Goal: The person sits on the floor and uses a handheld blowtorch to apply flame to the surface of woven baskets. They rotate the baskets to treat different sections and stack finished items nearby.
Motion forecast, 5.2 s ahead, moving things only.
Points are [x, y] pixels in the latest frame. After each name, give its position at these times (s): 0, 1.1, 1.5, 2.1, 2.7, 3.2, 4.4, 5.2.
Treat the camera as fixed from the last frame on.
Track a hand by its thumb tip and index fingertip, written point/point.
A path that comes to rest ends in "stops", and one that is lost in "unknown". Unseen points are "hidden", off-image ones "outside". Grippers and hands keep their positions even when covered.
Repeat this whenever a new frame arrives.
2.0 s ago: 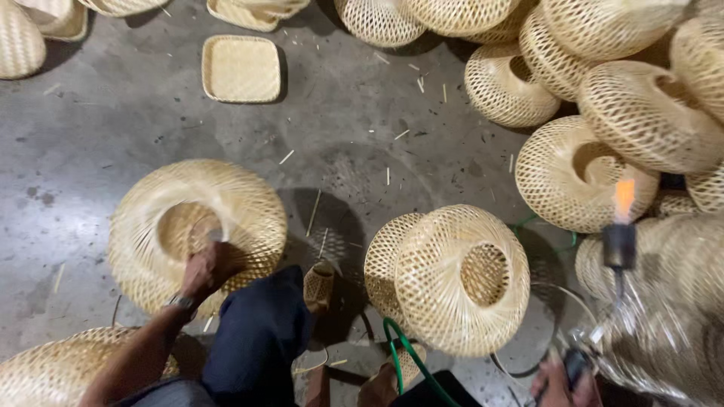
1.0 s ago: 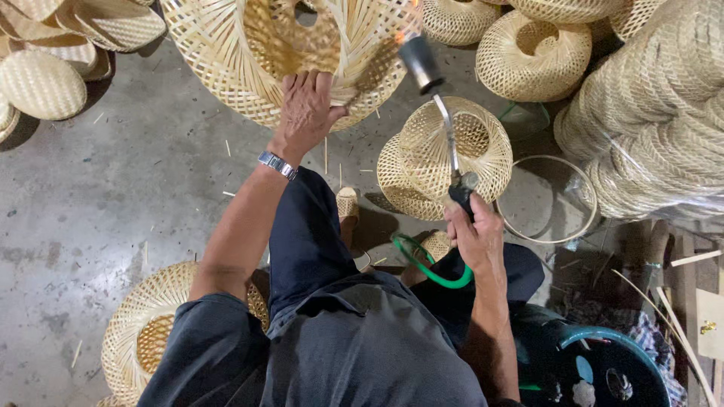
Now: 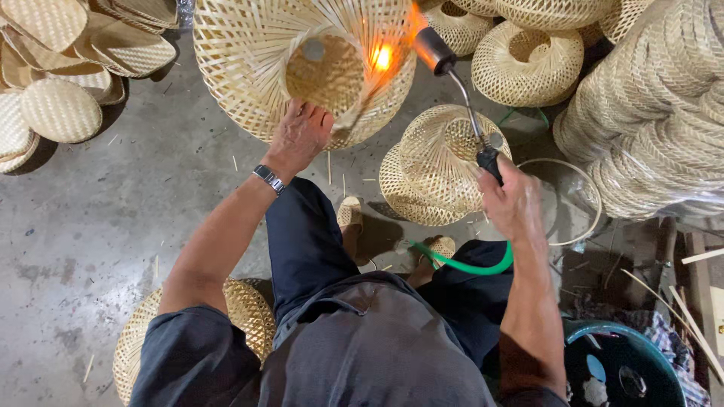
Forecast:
round woven bamboo basket: [305, 57] [330, 73] [347, 78] [345, 77] [327, 83] [326, 111] [339, 116] [324, 94]
blowtorch with green hose: [474, 122] [465, 101] [445, 64] [454, 95] [498, 138] [460, 156] [455, 184] [458, 164]
left hand: [317, 130]/[320, 124] [328, 141]/[328, 134] [332, 138]/[330, 132] [331, 127]/[328, 123] [347, 121]/[342, 100] [300, 91]/[323, 109] [297, 94]/[320, 103] [303, 85]/[316, 77]
right hand: [476, 174]/[478, 167] [481, 140]/[500, 140] [461, 111]/[484, 116] [466, 142]/[491, 139] [501, 190]/[504, 194] [468, 204]/[475, 211] [463, 219]/[464, 228] [464, 208]/[458, 212]

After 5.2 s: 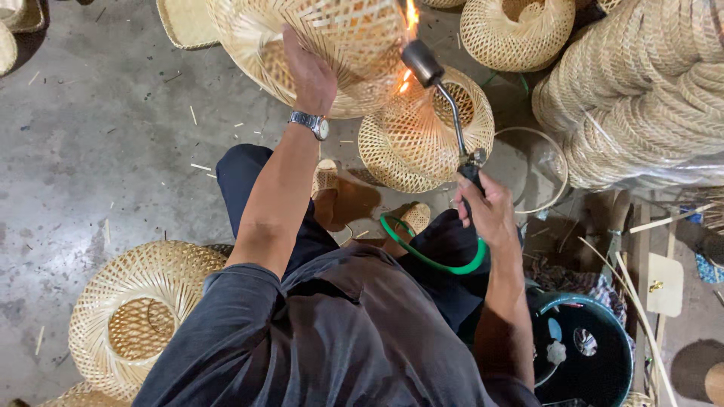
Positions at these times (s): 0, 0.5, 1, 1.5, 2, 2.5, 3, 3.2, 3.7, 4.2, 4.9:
round woven bamboo basket: [311, 43] [323, 31] [293, 45] [293, 49] [306, 64] [322, 69] [325, 80] [327, 80] [323, 83] [319, 65] [311, 51]
blowtorch with green hose: [459, 133] [458, 138] [446, 142] [445, 136] [442, 136] [434, 140] [439, 142] [452, 140] stops
left hand: [288, 30]/[302, 22] [258, 15]/outside [262, 17]/[271, 11] [251, 18]/[273, 23] [274, 35]/[298, 45] [284, 34]/[317, 40] [298, 50]/[320, 61] [305, 48]/[328, 62] [317, 57]/[338, 70] [351, 72]/[336, 46] [359, 96]/[342, 63]
right hand: [462, 181]/[455, 185] [466, 187]/[464, 200] [454, 190]/[449, 193] [448, 189]/[444, 185] [449, 185]/[445, 182] [448, 186]/[446, 188] [450, 186]/[450, 187] [453, 185]/[453, 186] [459, 183]/[458, 182] [464, 181]/[462, 181] [466, 186]/[464, 180]

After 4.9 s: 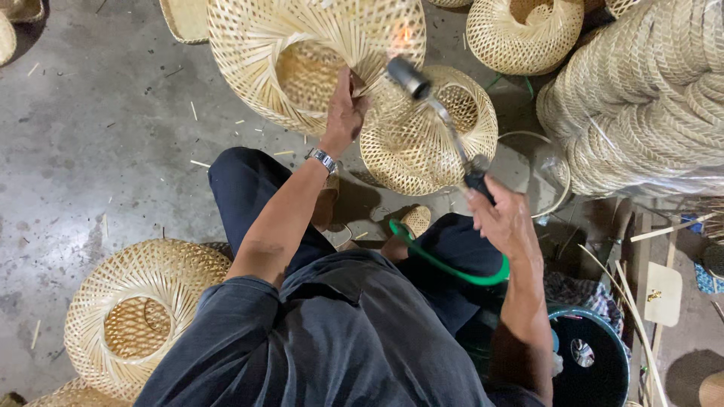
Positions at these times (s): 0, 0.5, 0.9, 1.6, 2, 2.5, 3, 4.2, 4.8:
round woven bamboo basket: [317, 51] [317, 33] [342, 36] [347, 43] [351, 48] [341, 36] [334, 28] [299, 23] [303, 33]
blowtorch with green hose: [457, 140] [486, 120] [485, 98] [452, 105] [476, 51] [498, 53] [511, 116] [482, 140] [537, 127]
left hand: [364, 96]/[347, 63] [341, 108]/[355, 74] [334, 108]/[359, 83] [345, 111]/[361, 99] [337, 119]/[358, 105] [324, 109]/[349, 96] [324, 74]/[324, 45] [251, 38]/[267, 19] [259, 25]/[285, 21]
right hand: [470, 190]/[468, 184] [485, 178]/[485, 178] [487, 156]/[491, 152] [468, 154]/[486, 141] [490, 102]/[506, 101] [520, 111]/[528, 121] [527, 166]/[523, 170] [501, 184]/[497, 198] [554, 173]/[545, 180]

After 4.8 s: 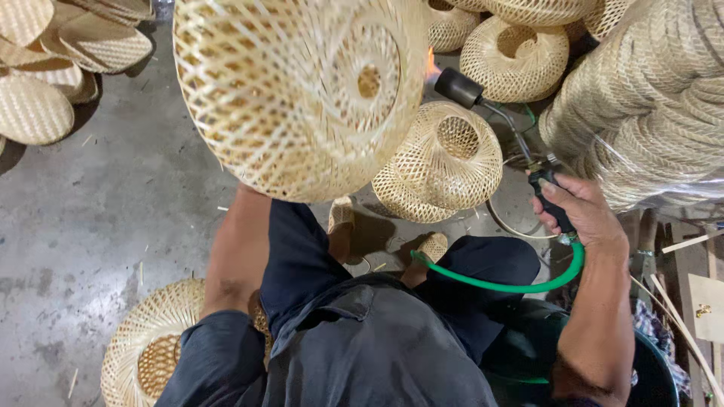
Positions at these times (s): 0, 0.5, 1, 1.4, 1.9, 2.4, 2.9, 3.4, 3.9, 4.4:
round woven bamboo basket: [300, 86] [358, 105] [353, 96] [344, 99] [318, 108] [312, 105] [319, 105] [322, 103] [316, 103] [295, 94]
blowtorch with green hose: [523, 145] [547, 128] [523, 134] [510, 139] [496, 150] [471, 162] [469, 139] [455, 121] [461, 146] [470, 162]
left hand: [262, 83]/[283, 78] [292, 97]/[310, 106] [308, 88]/[314, 107] [283, 106]/[307, 99] [276, 135]/[296, 126] [269, 129]/[290, 116] [276, 126]/[291, 113] [280, 113]/[301, 108] [267, 103]/[290, 90] [259, 112]/[278, 96]
right hand: [545, 186]/[539, 193] [570, 170]/[561, 176] [548, 180]/[544, 192] [532, 177]/[529, 187] [517, 186]/[516, 197] [497, 196]/[496, 206] [484, 170]/[493, 189] [484, 160]/[485, 172] [489, 188]/[493, 200] [499, 203]/[496, 207]

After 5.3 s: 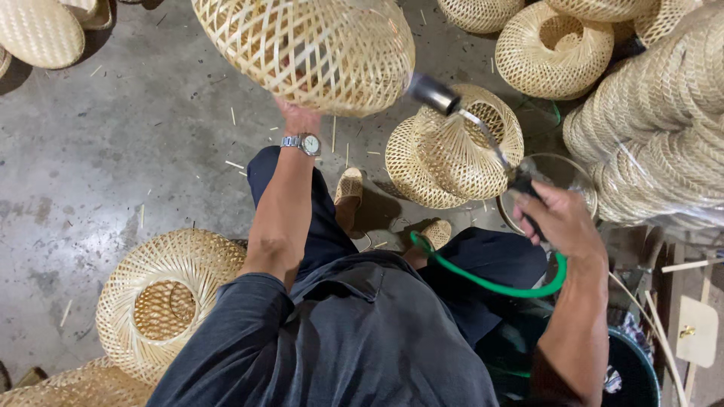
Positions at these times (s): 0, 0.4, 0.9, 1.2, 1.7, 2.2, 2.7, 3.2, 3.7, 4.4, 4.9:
round woven bamboo basket: [305, 47] [295, 49] [284, 39] [312, 49] [378, 73] [384, 75] [353, 61] [358, 64] [347, 62] [342, 59] [334, 63]
blowtorch with green hose: [499, 154] [505, 139] [522, 156] [544, 149] [589, 118] [562, 121] [544, 140] [521, 145] [502, 142] [534, 155] [529, 147]
left hand: [271, 70]/[292, 48] [271, 64]/[298, 46] [268, 49]/[298, 35] [276, 43]/[307, 35] [307, 64]/[333, 65] [330, 72]/[348, 70] [309, 82]/[333, 76] [306, 77]/[324, 65] [300, 57]/[324, 48] [292, 69]/[313, 60] [296, 61]/[316, 63]
right hand: [518, 196]/[515, 208] [520, 188]/[516, 202] [540, 200]/[533, 213] [565, 191]/[552, 191] [613, 163]/[597, 159] [584, 163]/[577, 179] [565, 178]/[556, 183] [545, 186]/[539, 198] [533, 184]/[528, 194] [559, 201]/[548, 198] [553, 183]/[546, 189]

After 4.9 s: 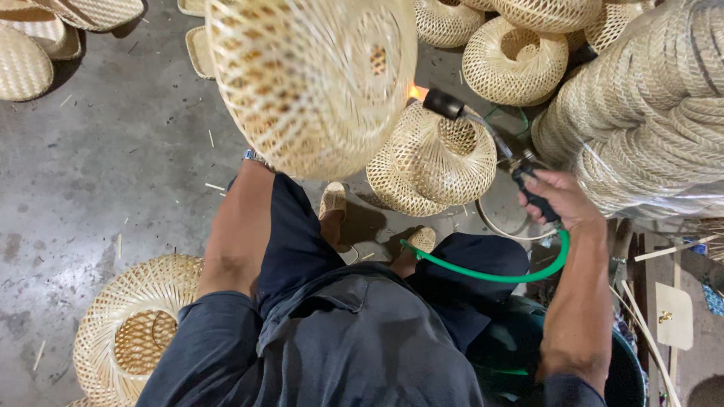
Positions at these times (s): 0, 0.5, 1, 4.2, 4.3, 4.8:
round woven bamboo basket: [311, 75] [349, 80] [326, 54] hidden [102, 329] [99, 350]
blowtorch with green hose: [503, 148] [522, 109] [522, 123] [508, 158] [505, 159] [504, 170]
left hand: [274, 73]/[294, 75] [298, 68]/[299, 91] [348, 110]/[324, 79] unknown
right hand: [528, 181]/[522, 187] [550, 152]/[537, 149] [537, 171]/[535, 187] [503, 136]/[496, 150] [500, 137]/[491, 151] [497, 143]/[493, 162]

